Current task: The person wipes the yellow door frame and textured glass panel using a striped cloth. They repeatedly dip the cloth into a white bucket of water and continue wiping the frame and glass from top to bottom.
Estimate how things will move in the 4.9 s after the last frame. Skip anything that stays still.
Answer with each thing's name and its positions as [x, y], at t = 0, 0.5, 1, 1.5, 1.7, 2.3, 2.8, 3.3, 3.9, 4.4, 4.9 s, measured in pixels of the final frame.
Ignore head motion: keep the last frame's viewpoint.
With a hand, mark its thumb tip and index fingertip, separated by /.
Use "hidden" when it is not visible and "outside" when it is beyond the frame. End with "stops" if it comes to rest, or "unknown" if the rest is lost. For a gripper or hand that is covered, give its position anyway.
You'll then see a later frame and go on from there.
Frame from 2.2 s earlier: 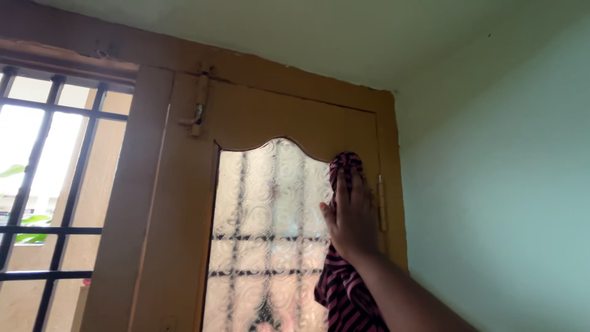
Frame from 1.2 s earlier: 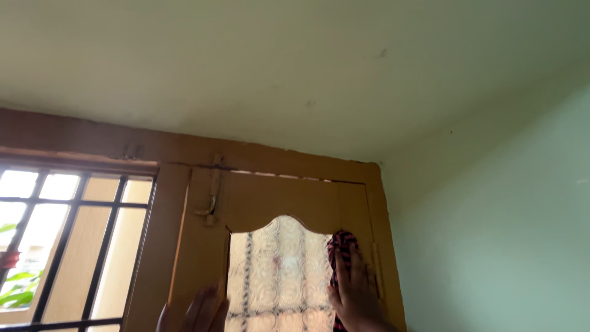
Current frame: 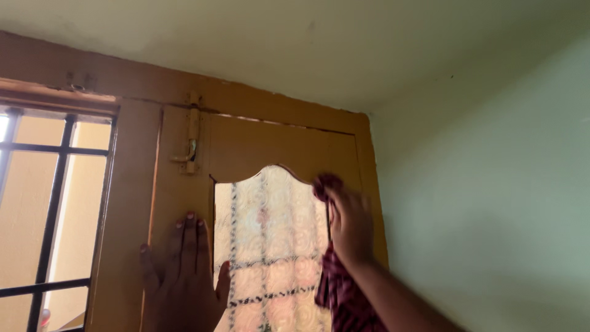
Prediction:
pink and black striped cloth: [337, 277] [195, 204] [235, 178] [250, 185] [260, 188] [300, 189] [327, 191] [378, 210] [370, 229] [375, 263] [379, 280]
left hand: [223, 264]/[198, 226] [214, 276]/[196, 237] [208, 273]/[194, 229] [208, 275]/[196, 230] [207, 273]/[195, 230] [209, 272]/[197, 227] [207, 272]/[196, 228] [207, 274]/[195, 229] [211, 276]/[197, 228] [204, 270]/[196, 229] [270, 311]/[253, 244]
right hand: [332, 203]/[327, 185] [171, 85]/[152, 81] [211, 101]/[170, 89] [242, 114]/[216, 94] [250, 122]/[227, 99] [302, 130]/[278, 110] [328, 134]/[309, 116] [367, 150]/[358, 134] [365, 166]/[366, 154] [370, 200]/[363, 179] [376, 218]/[368, 191]

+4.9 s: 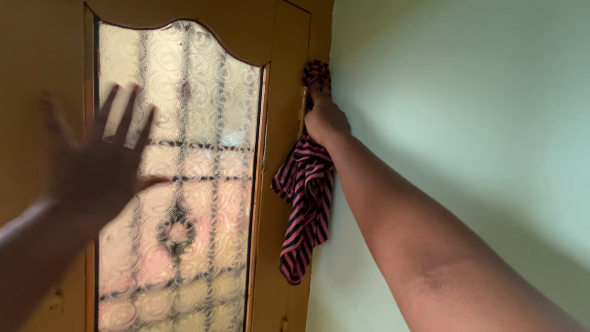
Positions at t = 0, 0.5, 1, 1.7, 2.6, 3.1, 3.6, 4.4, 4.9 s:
pink and black striped cloth: [306, 175] [302, 179] [301, 193] [301, 232] [297, 320] [300, 327] [300, 323] outside outside
left hand: [176, 181]/[153, 103] [180, 215]/[231, 169] [178, 212]/[232, 169] [177, 213]/[232, 169] [180, 210]/[232, 167] [189, 237]/[216, 195] outside/[152, 318] outside/[147, 320] outside/[146, 318]
right hand: [316, 113]/[314, 84] [314, 117]/[315, 84] [311, 132]/[315, 101] [302, 169]/[311, 139] [298, 255]/[303, 222] [301, 265]/[304, 228] [301, 264]/[302, 227] [293, 297]/[303, 263] outside/[296, 308]

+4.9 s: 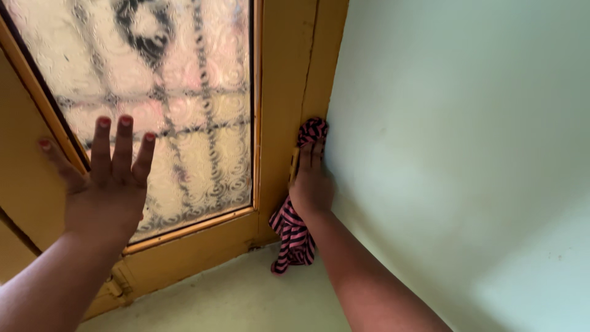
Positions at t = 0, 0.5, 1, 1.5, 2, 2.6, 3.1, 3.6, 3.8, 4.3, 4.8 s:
pink and black striped cloth: [292, 219] [286, 231] [271, 257] [239, 262] [201, 280] [120, 329] [121, 329] outside outside outside outside
left hand: [116, 175]/[142, 135] [122, 177]/[145, 133] [126, 176]/[148, 130] [116, 174]/[145, 128] [109, 173]/[144, 125] [105, 174]/[147, 125] [62, 265]/[90, 220] [49, 286]/[73, 239] [51, 284]/[74, 239] [54, 284]/[77, 240] [30, 294]/[76, 241]
right hand: [297, 173]/[310, 142] [293, 191]/[308, 161] [277, 246]/[292, 222] [250, 250]/[272, 231] [211, 266]/[238, 244] [123, 319]/[160, 281] [130, 314]/[155, 284] [121, 331]/[126, 299] outside/[107, 306] [128, 325]/[114, 312] [136, 319]/[120, 313]

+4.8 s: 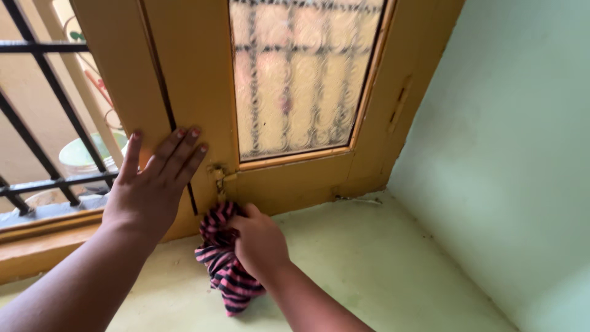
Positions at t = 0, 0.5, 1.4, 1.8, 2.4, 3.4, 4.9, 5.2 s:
pink and black striped cloth: [223, 255] [332, 102] outside outside outside outside outside outside
left hand: [165, 186]/[201, 145] [211, 148]/[230, 118] outside outside outside outside outside outside
right hand: [242, 232]/[228, 224] [373, 20]/outside unknown

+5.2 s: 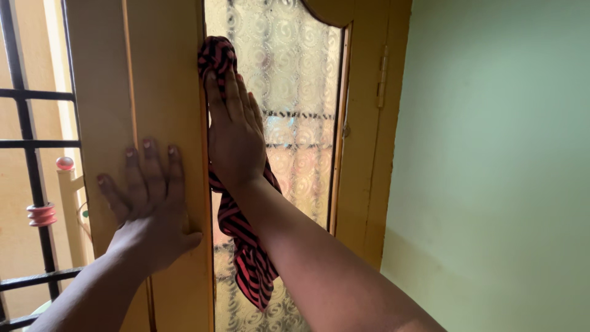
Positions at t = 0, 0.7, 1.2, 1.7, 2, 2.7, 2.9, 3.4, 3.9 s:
pink and black striped cloth: [232, 201] [269, 274] [287, 158] [295, 160] [298, 118] [288, 136] [276, 137] [291, 148] [304, 143]
right hand: [213, 115]/[211, 75] [265, 240]/[261, 206] [273, 85]/[282, 71] [238, 106]/[279, 74] [239, 49]/[266, 13] [217, 99]/[209, 59] [224, 90]/[206, 50] [287, 63]/[295, 32] [310, 60]/[328, 37]

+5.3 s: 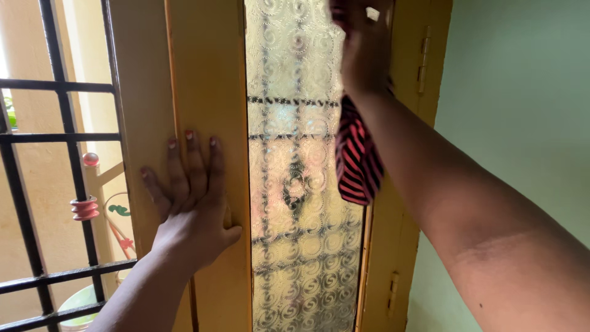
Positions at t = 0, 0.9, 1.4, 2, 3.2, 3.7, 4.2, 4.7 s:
pink and black striped cloth: [354, 120] [324, 119] [320, 188] [314, 198] [342, 143] [321, 151] [329, 203] [326, 206]
left hand: [242, 233]/[214, 138] [243, 233]/[214, 138] [241, 232]/[214, 139] [239, 231]/[215, 140] [243, 234]/[215, 140] [241, 232]/[213, 141] [246, 240]/[203, 162] [249, 303]/[203, 227]
right hand: [344, 33]/outside [250, 77]/[267, 26] [261, 159]/[264, 118] [288, 120]/[298, 89] [306, 83]/[315, 36] [266, 116]/[258, 71] [277, 181]/[265, 153] [277, 185]/[265, 156]

